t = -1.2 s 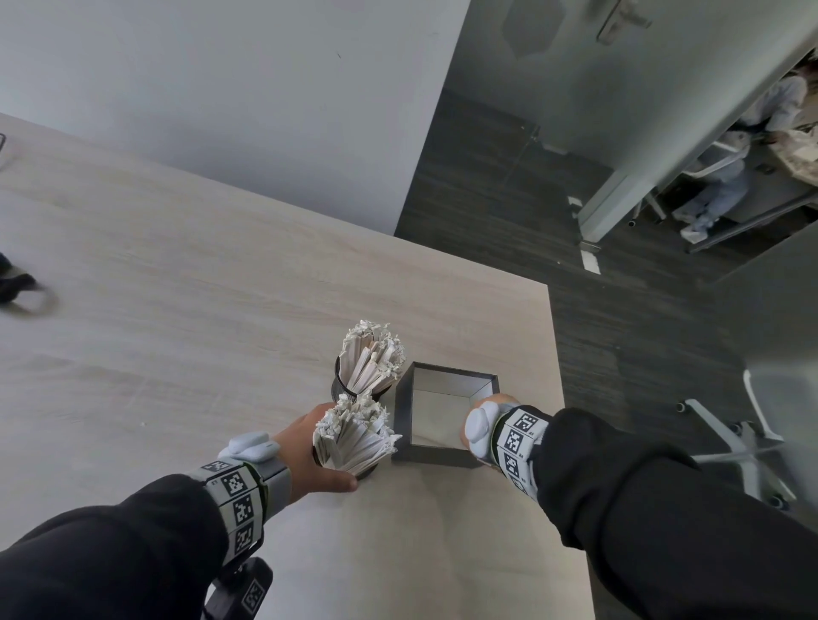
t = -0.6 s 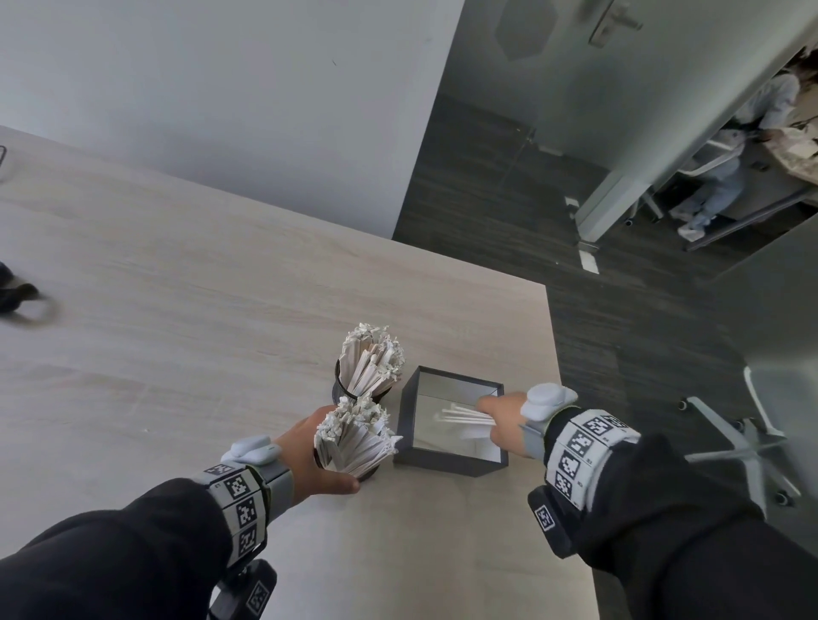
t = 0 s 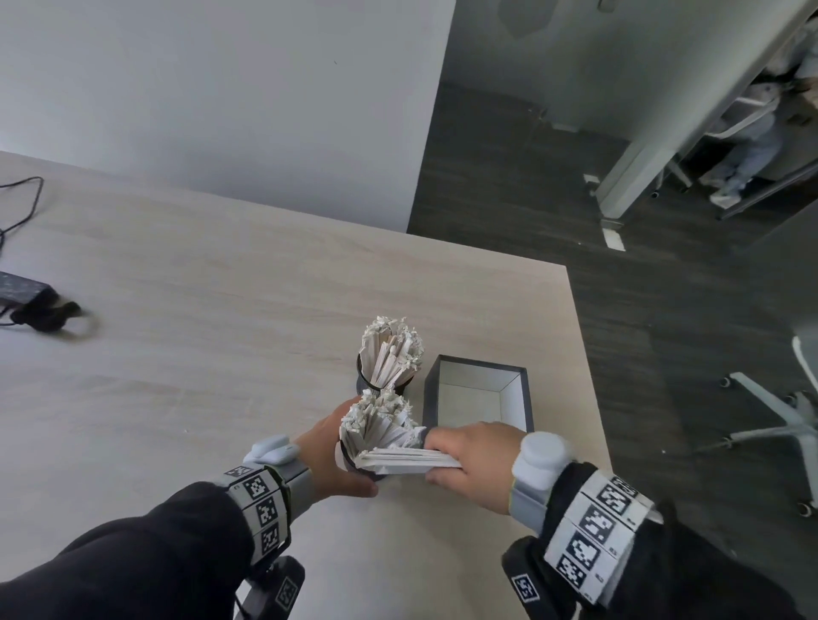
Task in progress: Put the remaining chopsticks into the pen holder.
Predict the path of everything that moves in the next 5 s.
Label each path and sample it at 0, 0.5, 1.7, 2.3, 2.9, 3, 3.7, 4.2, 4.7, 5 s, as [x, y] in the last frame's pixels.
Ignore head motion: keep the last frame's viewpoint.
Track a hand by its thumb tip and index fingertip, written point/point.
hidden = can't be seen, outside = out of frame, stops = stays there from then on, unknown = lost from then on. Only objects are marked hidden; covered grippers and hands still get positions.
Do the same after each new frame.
bunch of paper-wrapped chopsticks: [409, 460] [386, 447] [395, 442] [403, 429] hidden hidden hidden hidden hidden hidden
left hand: [378, 492]/[371, 396] [386, 473]/[379, 402] [388, 474]/[375, 393] [400, 459]/[395, 405] [391, 474]/[375, 393] [396, 470]/[382, 393] [397, 470]/[379, 395] [390, 475]/[374, 402] stops
right hand: [424, 472]/[429, 457] [415, 443]/[411, 424] [390, 437]/[381, 401] [389, 420]/[397, 392] [395, 440]/[413, 376] [379, 456]/[393, 382] [390, 460]/[388, 393] [477, 407]/[467, 414] [450, 434]/[460, 441] [446, 438]/[458, 450]

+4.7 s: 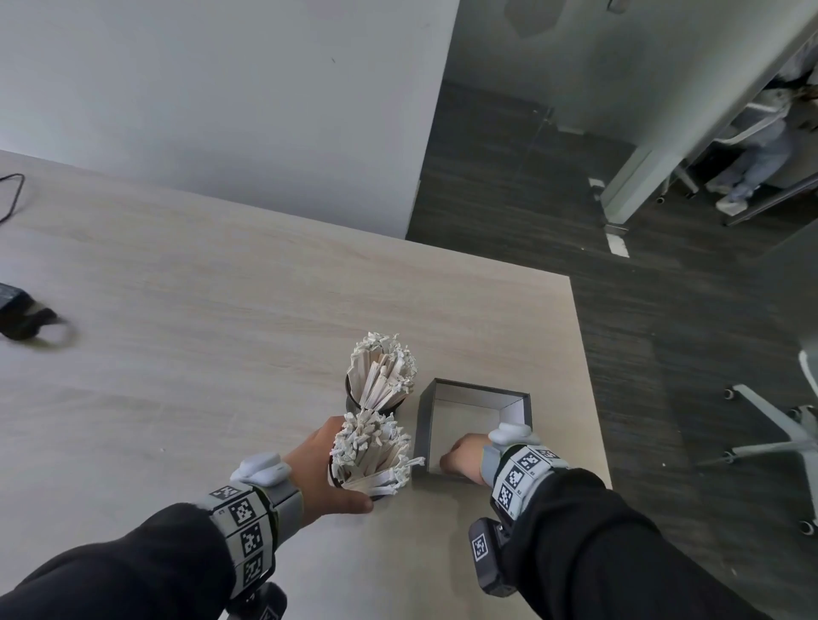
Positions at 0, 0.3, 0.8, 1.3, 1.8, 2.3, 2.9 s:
small bunch of paper-wrapped chopsticks: hidden hidden hidden [492, 388] [397, 357] [372, 374] hidden
left hand: [375, 507]/[364, 424] [375, 505]/[364, 422] [375, 505]/[363, 422] [377, 506]/[364, 422] [364, 513]/[359, 417] [313, 435]/[322, 417] [360, 383]/[352, 406]
right hand: [444, 456]/[455, 463] [440, 462]/[452, 474] [441, 481]/[457, 479] [476, 398]/[484, 415] [383, 345]/[382, 356] [372, 371]/[380, 377] [473, 489]/[465, 475]

